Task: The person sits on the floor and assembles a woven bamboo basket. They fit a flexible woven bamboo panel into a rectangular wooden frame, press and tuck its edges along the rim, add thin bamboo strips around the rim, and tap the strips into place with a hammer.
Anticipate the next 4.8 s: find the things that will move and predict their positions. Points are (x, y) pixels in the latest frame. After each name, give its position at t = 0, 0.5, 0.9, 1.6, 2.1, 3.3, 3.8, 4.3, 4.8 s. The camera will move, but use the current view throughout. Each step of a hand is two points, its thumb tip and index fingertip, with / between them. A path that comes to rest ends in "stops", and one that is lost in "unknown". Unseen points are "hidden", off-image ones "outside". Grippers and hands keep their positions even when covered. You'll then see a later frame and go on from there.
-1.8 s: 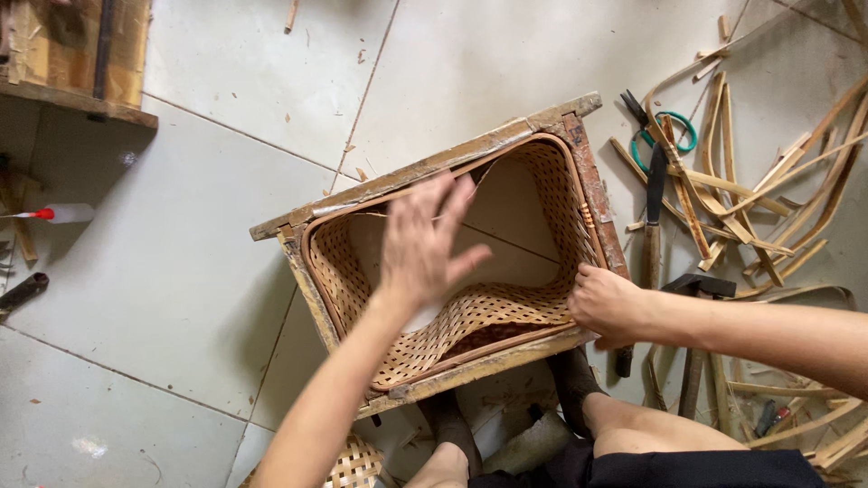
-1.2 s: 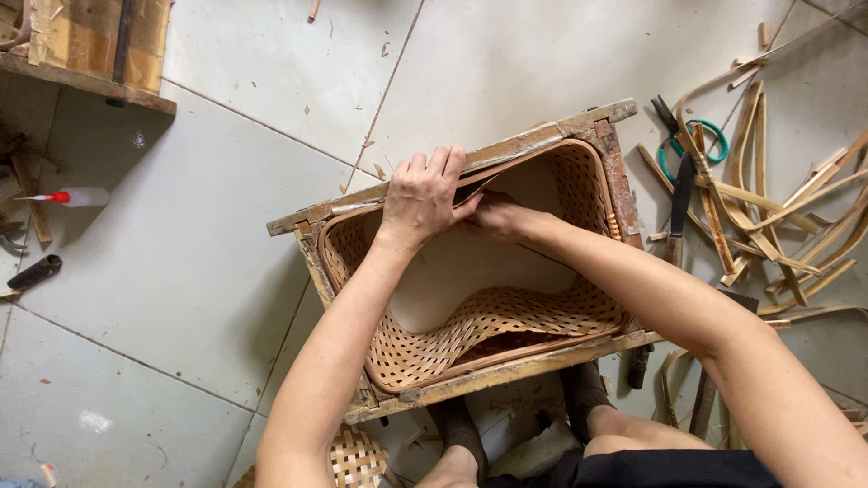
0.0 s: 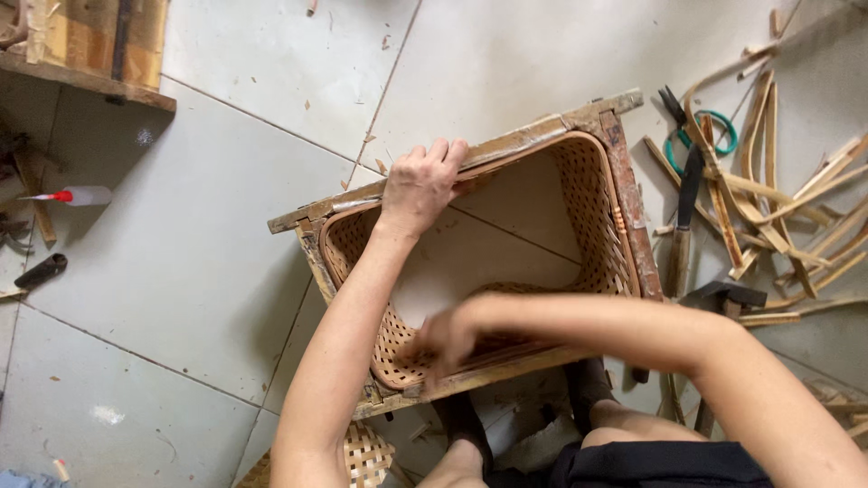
woven bamboo panel: (477, 296) (476, 318) (475, 318) (467, 336) (480, 328) (493, 314) stops
thin bamboo hoop: (773, 95) (773, 95) (773, 95) (773, 95) (773, 95) (635, 237) (638, 282) (516, 201) (501, 249)
left hand: (457, 180)/(454, 152) (467, 189)/(451, 156) (469, 167)/(448, 152) (454, 165)/(448, 153) (475, 190)/(449, 149) (615, 387)/(638, 363) (642, 460)/(650, 409) (547, 299)/(561, 281) (543, 311)/(547, 298)
right hand: (434, 386)/(405, 355) (452, 201)/(442, 178) (454, 217)/(443, 215) (460, 306)/(450, 296) (520, 251)/(506, 224) (784, 83)/(699, 57) (680, 173)/(637, 161) (706, 7)/(619, 29) (518, 177)/(509, 171)

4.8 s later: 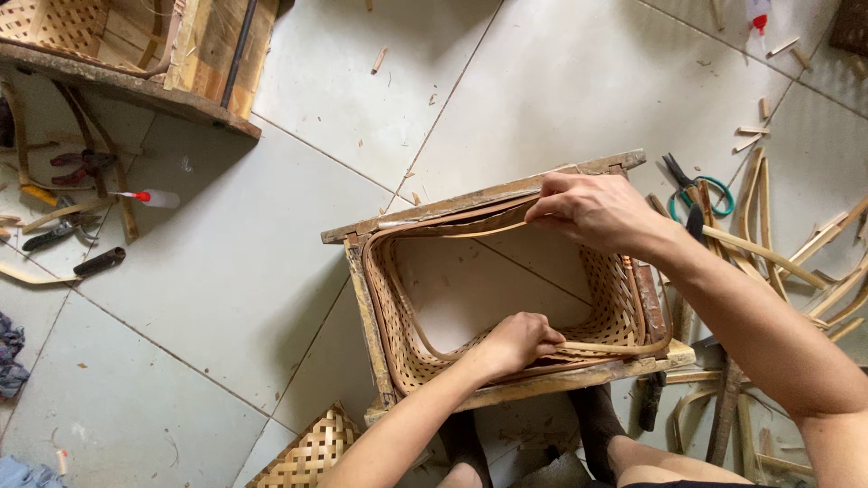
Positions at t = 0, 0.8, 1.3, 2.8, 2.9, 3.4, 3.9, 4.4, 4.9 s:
woven bamboo panel: (461, 355) (461, 355) (461, 355) (461, 355) (461, 355) (494, 360) (490, 359) (505, 361) (505, 356)
thin bamboo hoop: (522, 285) (506, 274) (504, 280) (493, 289) (490, 285) (493, 291) (490, 286) (497, 290) (503, 290)
left hand: (556, 352)/(560, 341) (521, 338)/(525, 328) (457, 260)/(449, 242) (459, 263)/(463, 268) (455, 249)/(455, 262) (450, 277)/(457, 273) (435, 344)/(428, 331) (458, 368)/(478, 354) (479, 291)/(493, 285)
right hand: (542, 223)/(533, 218) (591, 224)/(585, 200) (611, 228)/(592, 207) (593, 284)/(581, 252) (593, 290)/(581, 261) (509, 338)/(521, 341) (510, 325)/(499, 321) (518, 342)/(505, 342) (513, 314)/(517, 323)

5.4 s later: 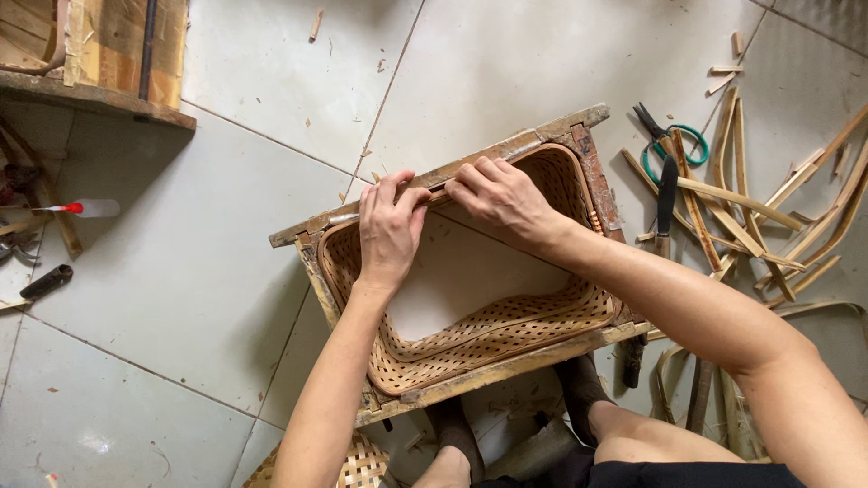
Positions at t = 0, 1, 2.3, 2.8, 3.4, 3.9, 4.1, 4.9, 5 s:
knife with black blade and wooden handle: (663, 228) (663, 228) (663, 228) (663, 228) (722, 226) (651, 365) (650, 366) (638, 389) (639, 389)
left hand: (422, 208)/(422, 195) (414, 209)/(408, 189) (475, 376)/(484, 357) (470, 376)/(480, 360) (479, 368)/(489, 350) (483, 359)/(494, 345) (485, 357)/(497, 342) (490, 384)/(501, 347) (488, 383)/(496, 347)
right hand: (470, 197)/(458, 182) (453, 188)/(453, 186) (618, 216)/(605, 209) (675, 128)/(685, 124) (702, 192)/(714, 178) (547, 362)/(520, 330) (548, 360)/(529, 325) (559, 375)/(529, 333) (560, 378)/(525, 341)

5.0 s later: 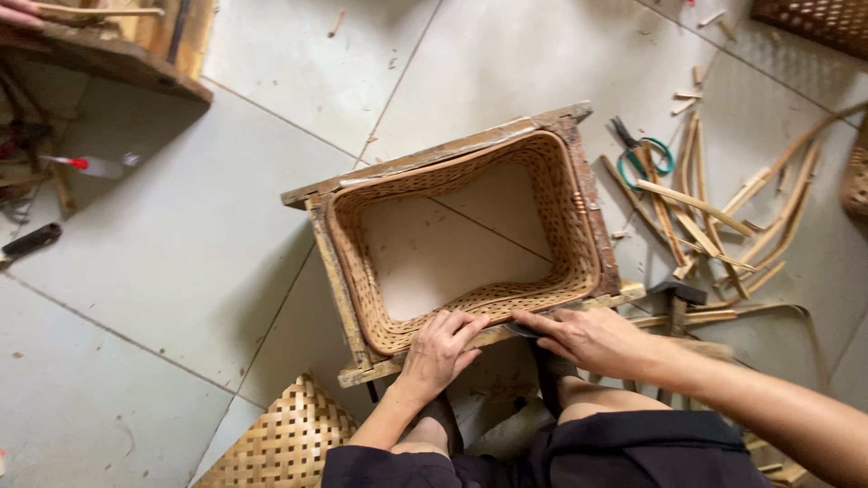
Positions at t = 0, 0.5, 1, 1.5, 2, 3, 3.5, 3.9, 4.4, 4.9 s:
knife with black blade and wooden handle: (610, 339) (507, 335) (500, 350) (518, 318) (652, 296) (646, 306) (624, 321) (621, 322) (631, 358) (633, 322)
left hand: (474, 353)/(484, 316) (395, 375)/(398, 341) (396, 371)/(398, 338) (436, 364)/(440, 327) (470, 356)/(466, 320) (438, 321)/(446, 310) (331, 220)/(329, 197) (330, 216)/(330, 195) unknown
right hand: (540, 347)/(510, 313) (456, 349)/(439, 328) (463, 362)/(441, 325) (483, 326)/(465, 295) (632, 269)/(619, 258) (635, 267)/(634, 259) (606, 279)/(612, 272) (600, 282)/(605, 269) (629, 335)/(636, 319) (660, 475)/(656, 460)

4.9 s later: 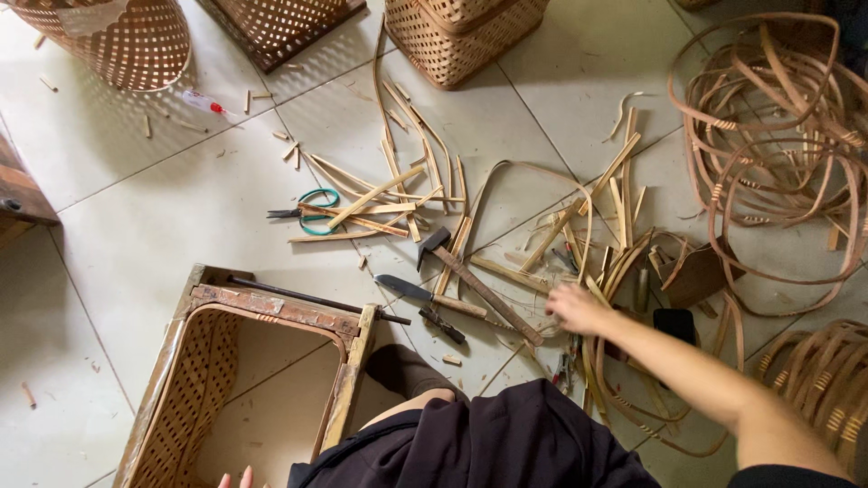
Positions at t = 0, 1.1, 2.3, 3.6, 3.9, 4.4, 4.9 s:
thin bamboo hoop: (522, 251) (428, 139) (226, 358) (222, 374) (246, 373) stops
left hand: (247, 457)/(222, 451) (284, 428)/(273, 403) outside (328, 487)/outside stops
right hand: (554, 315)/(544, 309) (388, 332)/(386, 321) (309, 407)/(290, 431) (220, 260)/(232, 249) (262, 250)/(264, 247) (372, 304)/(319, 306) (373, 302)/(344, 306)

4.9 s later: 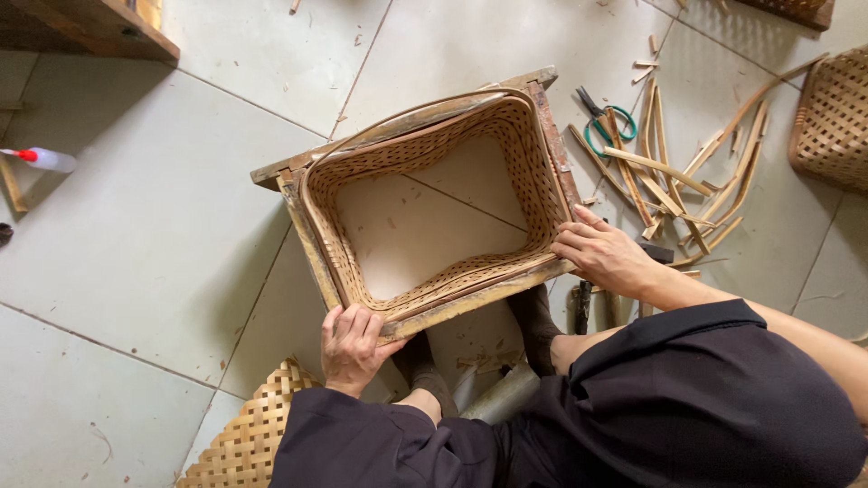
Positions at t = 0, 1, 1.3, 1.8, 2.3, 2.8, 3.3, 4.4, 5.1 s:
left hand: (404, 338)/(379, 317) (403, 336)/(379, 318) (405, 334)/(379, 318) (407, 330)/(379, 315) (411, 335)/(381, 319) (317, 241)/(306, 242) (321, 218)/(293, 221) (441, 182)/(440, 176) (430, 172)/(433, 168)
right hand: (575, 269)/(554, 246) (572, 270)/(551, 244) (567, 264)/(554, 250) (549, 274)/(562, 248) (453, 142)/(422, 125) (430, 167)/(418, 159) (433, 187)/(430, 182) (324, 246)/(327, 228) (326, 248)/(327, 232)

